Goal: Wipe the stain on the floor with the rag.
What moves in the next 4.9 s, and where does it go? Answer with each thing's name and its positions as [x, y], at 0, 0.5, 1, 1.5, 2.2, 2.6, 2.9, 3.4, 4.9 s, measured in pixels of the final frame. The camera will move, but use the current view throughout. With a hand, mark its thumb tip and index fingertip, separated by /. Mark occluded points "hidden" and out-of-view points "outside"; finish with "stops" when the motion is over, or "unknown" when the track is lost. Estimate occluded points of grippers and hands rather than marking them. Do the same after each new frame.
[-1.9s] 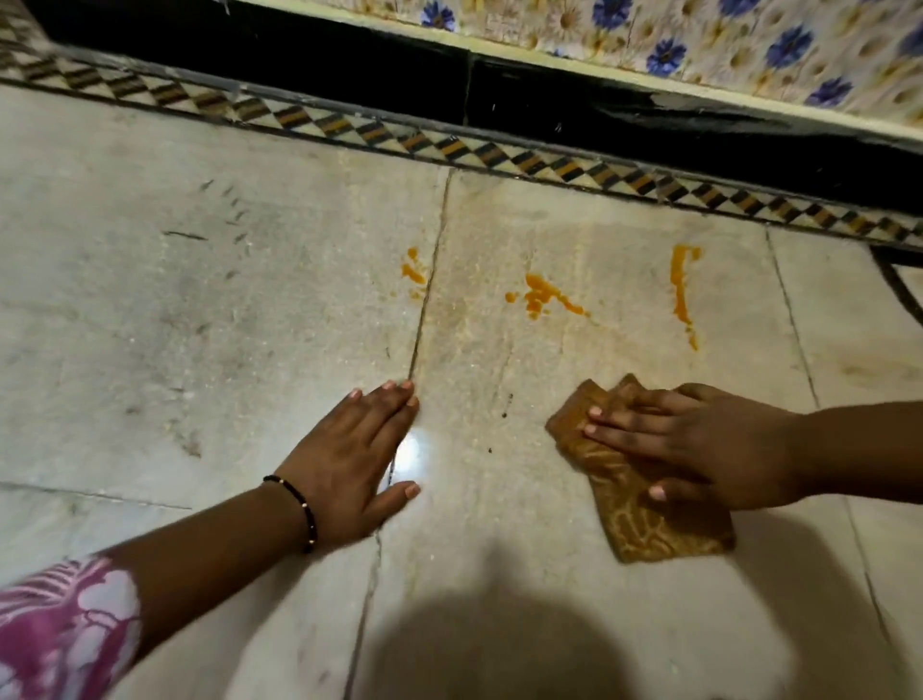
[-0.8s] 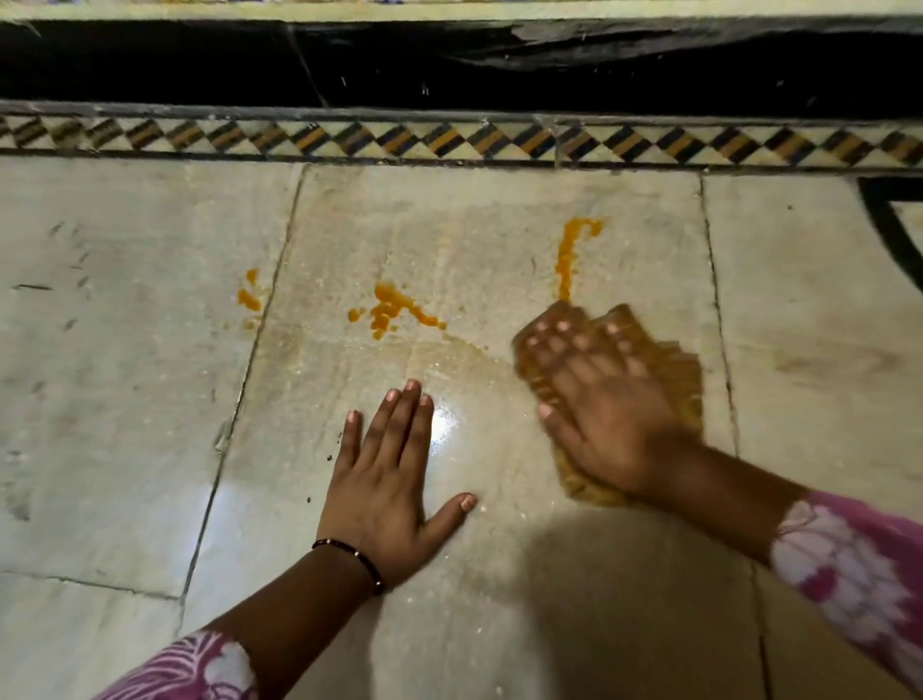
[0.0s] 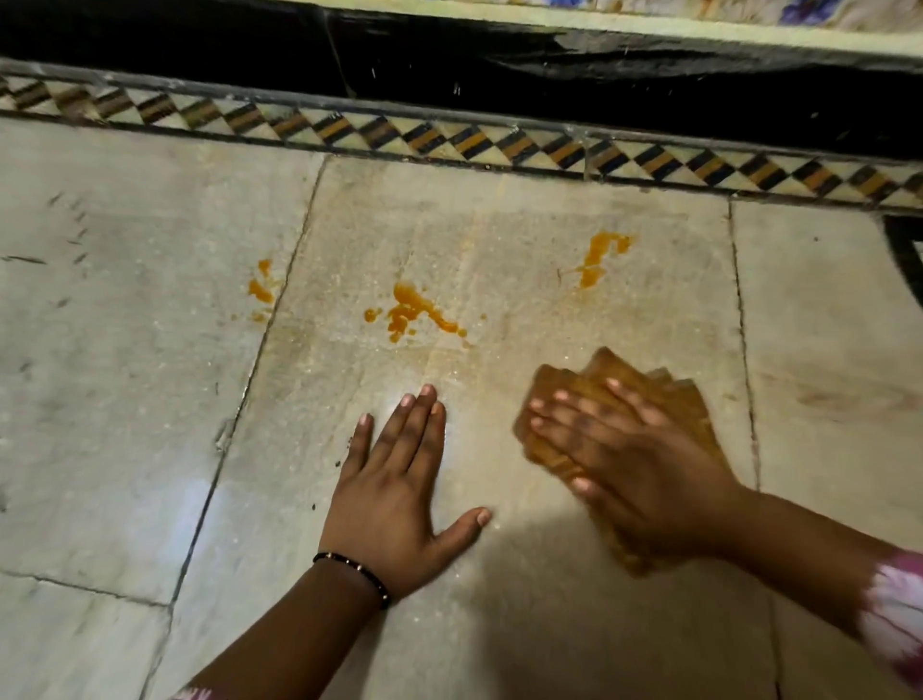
mustard-brown patterned rag: [623, 455] [571, 380] [643, 351] [646, 333] [676, 256] [655, 365] [572, 251] [605, 298] [607, 373]
right hand: [570, 475]/[539, 417] [511, 422]/[476, 366] [568, 363]/[560, 293] [627, 389]/[628, 311] [619, 273]/[636, 207] [638, 409]/[600, 340] [525, 270]/[519, 209] [570, 326]/[551, 263] [563, 429]/[530, 366]

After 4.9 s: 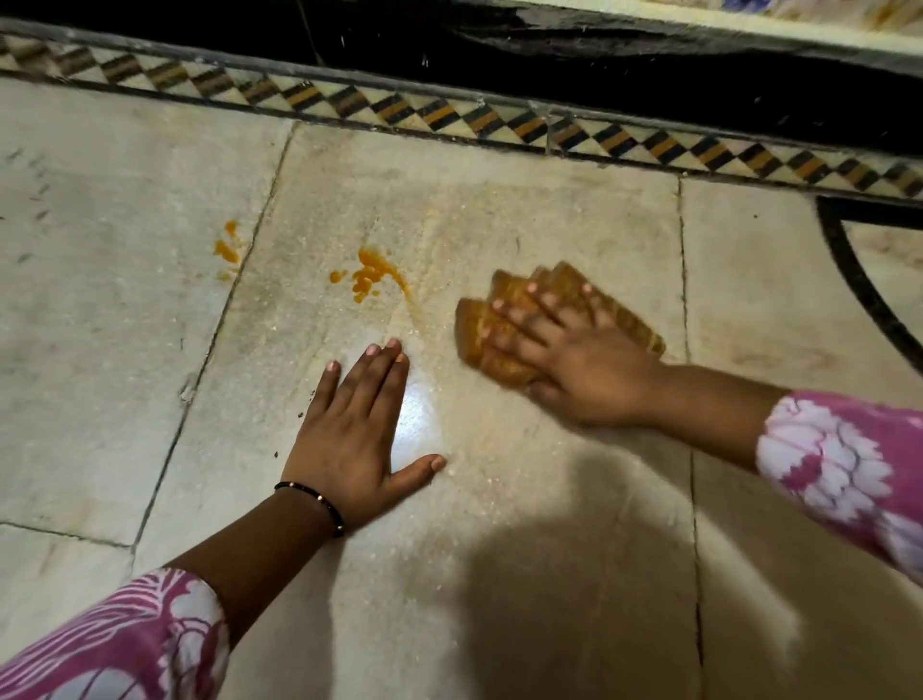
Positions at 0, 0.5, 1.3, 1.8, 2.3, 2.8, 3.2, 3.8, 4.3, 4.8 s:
mustard-brown patterned rag: [555, 332] [617, 320] [423, 238] [501, 295] [504, 402] [287, 443] [381, 366] [377, 235] [369, 252] [366, 360]
left hand: [443, 451]/[402, 362] [291, 460]/[335, 355] [308, 445]/[283, 353] [305, 441]/[277, 345] [303, 445]/[277, 348] [227, 415]/[202, 326] [223, 411]/[203, 324] [232, 413]/[179, 324] [230, 409]/[162, 320] [225, 417]/[145, 315]
right hand: [513, 383]/[486, 327] [613, 349]/[585, 280] [359, 238]/[379, 198] [452, 297]/[458, 246] [465, 410]/[467, 350] [246, 437]/[250, 391] [399, 291]/[439, 258] [322, 238]/[354, 194] [328, 256]/[334, 207] [341, 394]/[345, 331]

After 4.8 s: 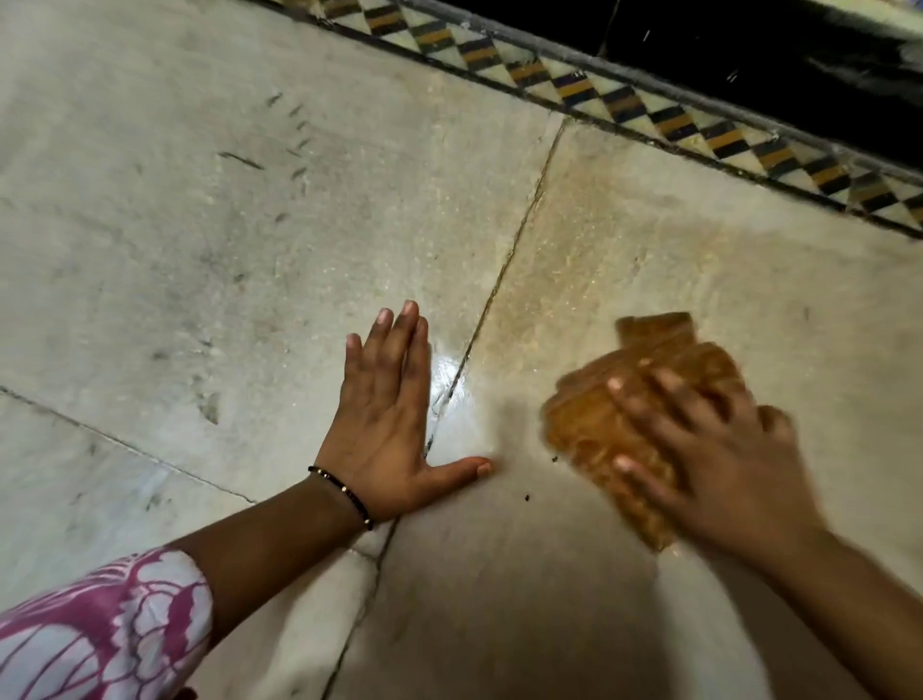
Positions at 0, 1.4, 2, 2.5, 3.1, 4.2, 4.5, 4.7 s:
mustard-brown patterned rag: [649, 421] [738, 475] [775, 518] [697, 482] [597, 400] [573, 296] [676, 548] [797, 409]
left hand: [495, 451]/[420, 317] [482, 437]/[460, 337] [489, 452]/[452, 344] [488, 455]/[448, 349] [477, 430]/[449, 348] [456, 399]/[407, 318] [472, 429]/[424, 329] [555, 459]/[508, 324]
right hand: [617, 454]/[613, 377] [706, 475]/[712, 417] [735, 525]/[732, 462] [666, 504]/[654, 436] [569, 418]/[563, 346] [527, 302]/[533, 250] [645, 579]/[623, 504] [745, 389]/[769, 350]

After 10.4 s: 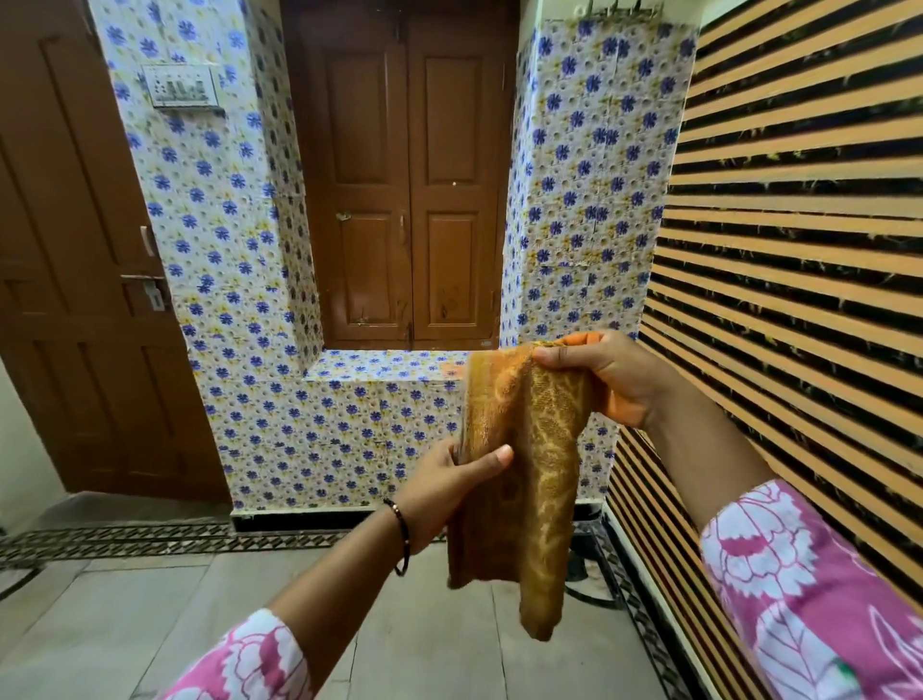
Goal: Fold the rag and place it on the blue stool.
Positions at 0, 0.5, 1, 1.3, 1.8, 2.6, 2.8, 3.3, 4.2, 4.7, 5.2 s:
mustard-brown patterned rag: [519, 481] [495, 499] [501, 496] [499, 430] [509, 416] [531, 457] [537, 479] [600, 613] hidden hidden hidden
left hand: [522, 456]/[512, 451] [492, 417]/[499, 426] [463, 452]/[465, 450] [450, 418]/[470, 398] [456, 365]/[455, 355] [476, 381]/[493, 423] [475, 407]/[506, 434] [544, 576]/[503, 484] unknown
right hand: [533, 362]/[533, 365] [558, 428]/[522, 481] [526, 463]/[528, 451] [545, 410]/[537, 385] [566, 379]/[561, 358] [609, 434]/[556, 427] [573, 473]/[565, 462] [657, 579]/[653, 560] unknown

